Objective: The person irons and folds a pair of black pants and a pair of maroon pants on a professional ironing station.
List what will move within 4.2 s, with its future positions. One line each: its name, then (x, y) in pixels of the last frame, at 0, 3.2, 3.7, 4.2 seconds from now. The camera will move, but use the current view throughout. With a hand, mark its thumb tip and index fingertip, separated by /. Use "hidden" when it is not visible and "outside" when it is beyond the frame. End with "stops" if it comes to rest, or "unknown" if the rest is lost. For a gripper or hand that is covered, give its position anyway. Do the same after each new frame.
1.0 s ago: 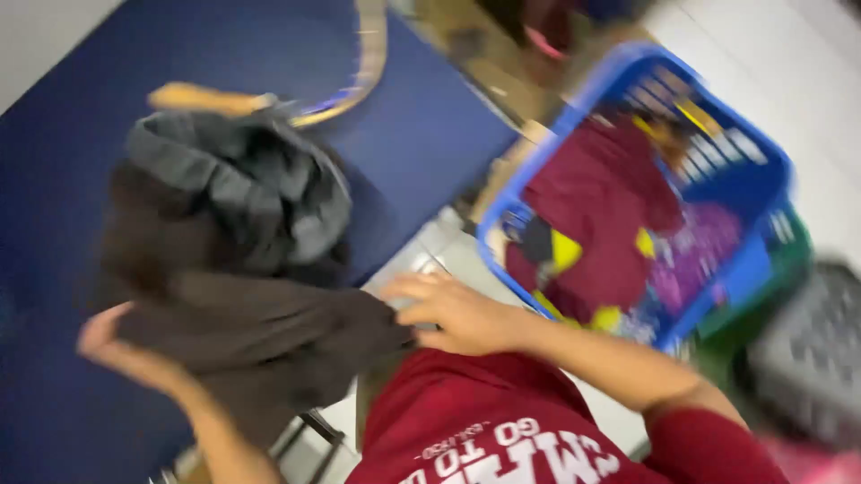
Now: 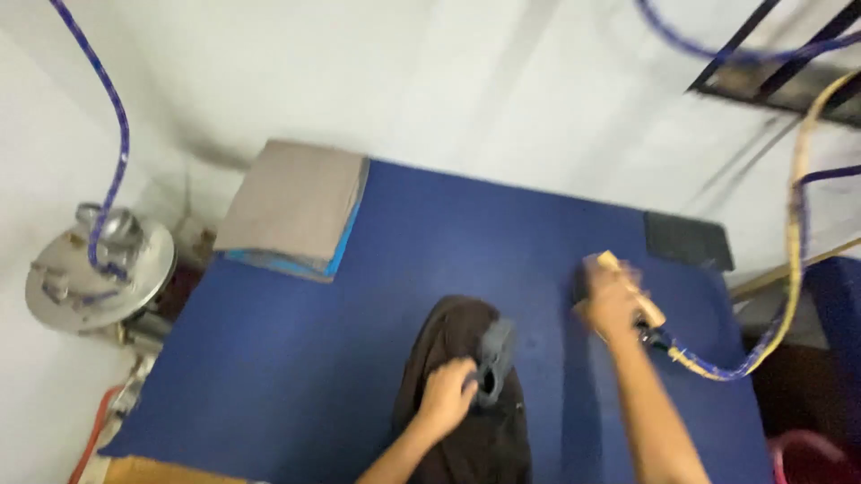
black short pants with gray waistband: (464, 390) outside outside outside
left hand: (474, 380)/(474, 368) outside unknown
right hand: (574, 303)/(596, 262) outside outside outside

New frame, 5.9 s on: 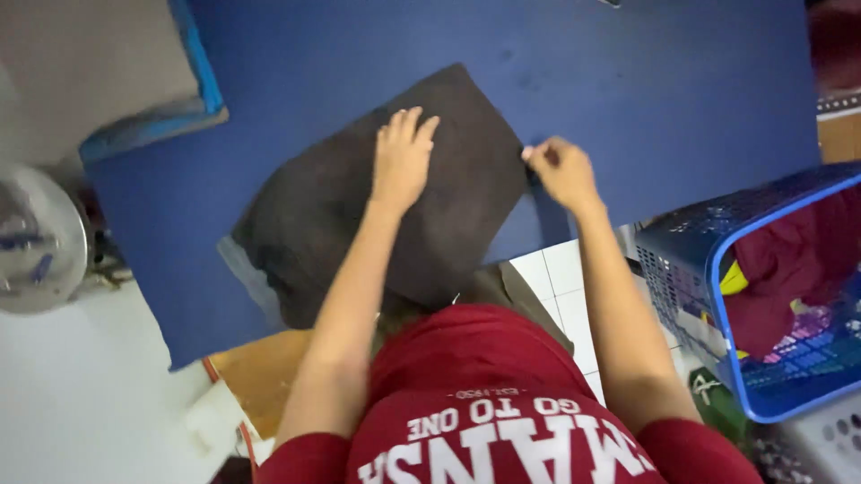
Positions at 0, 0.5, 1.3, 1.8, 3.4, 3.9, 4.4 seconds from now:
black short pants with gray waistband: (377, 208) (381, 216) (383, 216) (383, 211) (419, 204) (389, 121) outside
left hand: (425, 136)/(424, 122) (443, 143)/(448, 105) (448, 140)/(447, 102) (425, 119)/(437, 74) (456, 90)/(451, 82) outside (10, 86)/outside
right hand: (527, 150)/(537, 154) (451, 223)/(447, 209) (526, 210)/(536, 206) (502, 198)/(515, 179) (553, 195)/(559, 203) (574, 79)/(594, 69) outside

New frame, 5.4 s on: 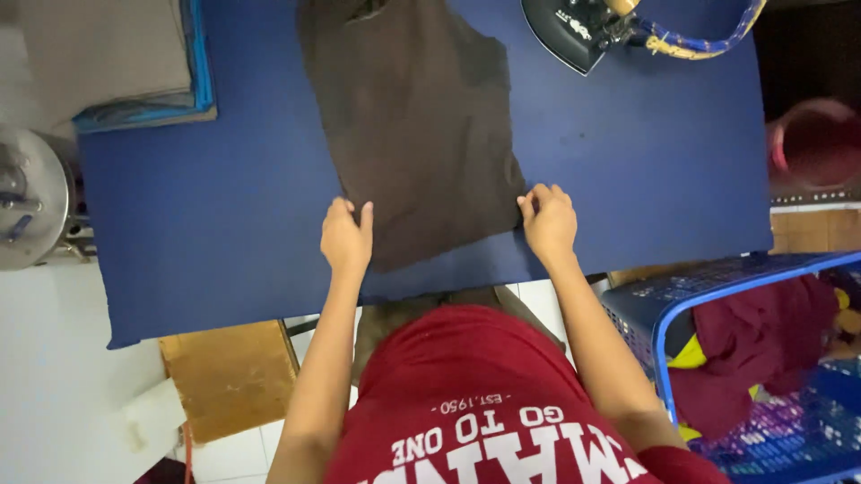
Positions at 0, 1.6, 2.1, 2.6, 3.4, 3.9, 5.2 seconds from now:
black short pants with gray waistband: (414, 128) (678, 130) (800, 211) (656, 237) outside (384, 132) (425, 158)
left hand: (361, 209)/(354, 219) (469, 235)/(483, 241) (490, 226)/(496, 222) (332, 217)/(308, 221) outside (402, 239)/(405, 250) (448, 269)/(455, 260)
right hand: (521, 197)/(531, 203) outside unknown

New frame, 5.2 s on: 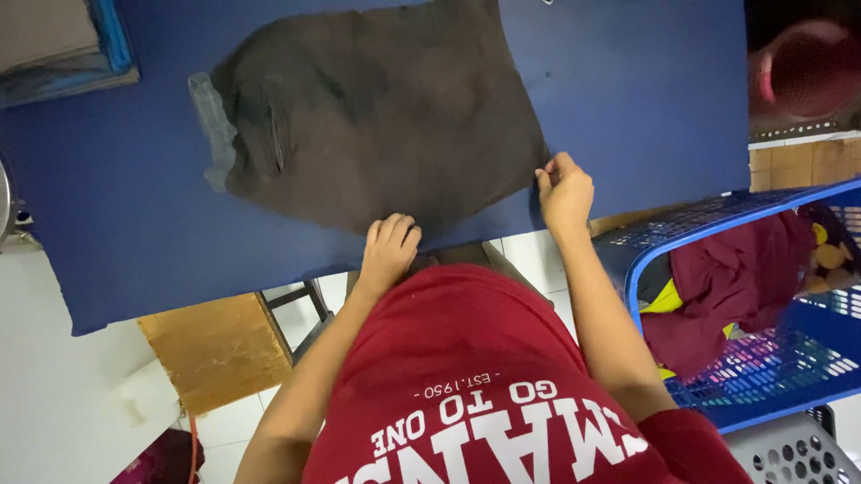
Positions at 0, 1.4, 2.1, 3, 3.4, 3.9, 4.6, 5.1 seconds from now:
black steam iron with wooden handle: outside outside outside outside outside outside (601, 5) (457, 141)
left hand: (412, 236)/(417, 227) (277, 118)/(273, 70) (214, 58)/(204, 58) (396, 149)/(380, 92) (435, 223)/(412, 151) (437, 100)/(403, 39) (508, 86)/(498, 17) (285, 107)/(270, 70)
right hand: (539, 175)/(549, 174) (474, 38)/(473, 25) (491, 23)/(494, 13) (467, 101)/(469, 53) (466, 161)/(470, 107) (451, 52)/outside outside (444, 148)/(475, 134)

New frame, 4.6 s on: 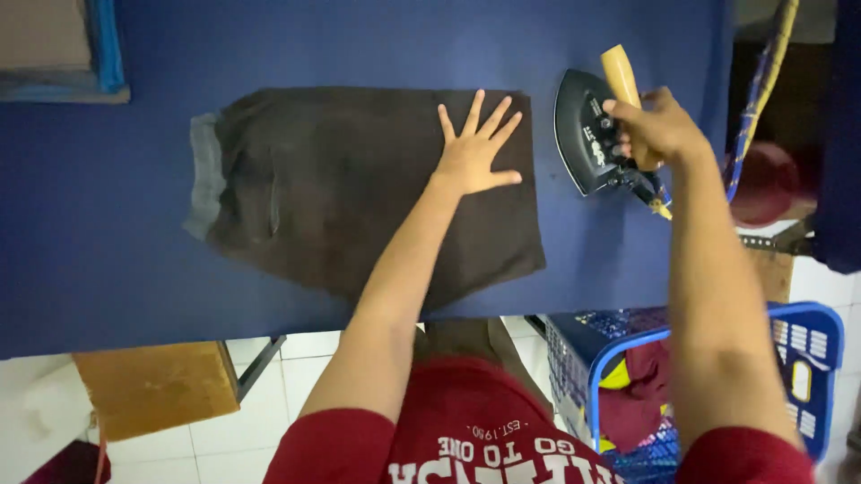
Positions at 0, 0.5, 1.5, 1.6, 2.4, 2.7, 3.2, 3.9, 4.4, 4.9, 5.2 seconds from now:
black short pants with gray waistband: (377, 188) (377, 188) (377, 188) (377, 188) (377, 188) (366, 190) (373, 191) (375, 193) (395, 205) (257, 15) (331, 112)
black steam iron with wooden handle: (605, 129) (457, 233) (498, 231) (500, 162) (417, 179) (373, 118) (331, 244) (578, 169) (593, 164) stops
left hand: (510, 180)/(512, 117) (284, 162)/(276, 124) (286, 157)/(276, 116) (287, 159)/(278, 118) (255, 201)/(222, 167) (220, 228)/(198, 221) (179, 227)/(151, 209) (173, 177)/(151, 156) (262, 156)/(250, 132) outside (196, 178)/(203, 181)
right hand: (597, 107)/(632, 103) (443, 237)/(473, 223) (499, 234)/(520, 230) (510, 152)/(533, 158) (414, 183)/(437, 170) (362, 100)/(406, 109) (310, 257)/(346, 239) (575, 152)/(615, 141) (519, 100)/(516, 93) unknown

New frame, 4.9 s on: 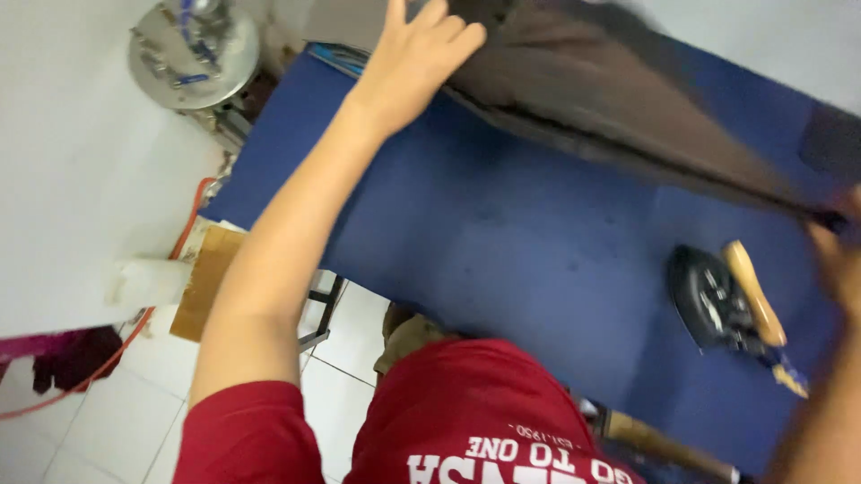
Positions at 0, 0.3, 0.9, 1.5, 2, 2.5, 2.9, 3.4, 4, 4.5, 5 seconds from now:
black short pants with gray waistband: (605, 101) (542, 174) (501, 244) (501, 244) (501, 244) (501, 244) (501, 244) (490, 253) (488, 252) (488, 252) (499, 245)
black steam iron with wooden handle: (724, 298) (724, 298) (724, 298) (720, 296) (709, 298) (568, 305) (621, 248) (579, 268) (545, 221) (515, 164) (486, 229)
left hand: (437, 55)/(462, 48) (439, 170)/(444, 173) (464, 297)/(471, 279) (601, 332)/(616, 299) (622, 283)/(633, 237) (411, 195)/(400, 181) (432, 179)/(423, 167) (527, 164)/(521, 154) (407, 196)/(398, 178) (409, 228)/(422, 205) (372, 234)/(355, 221)

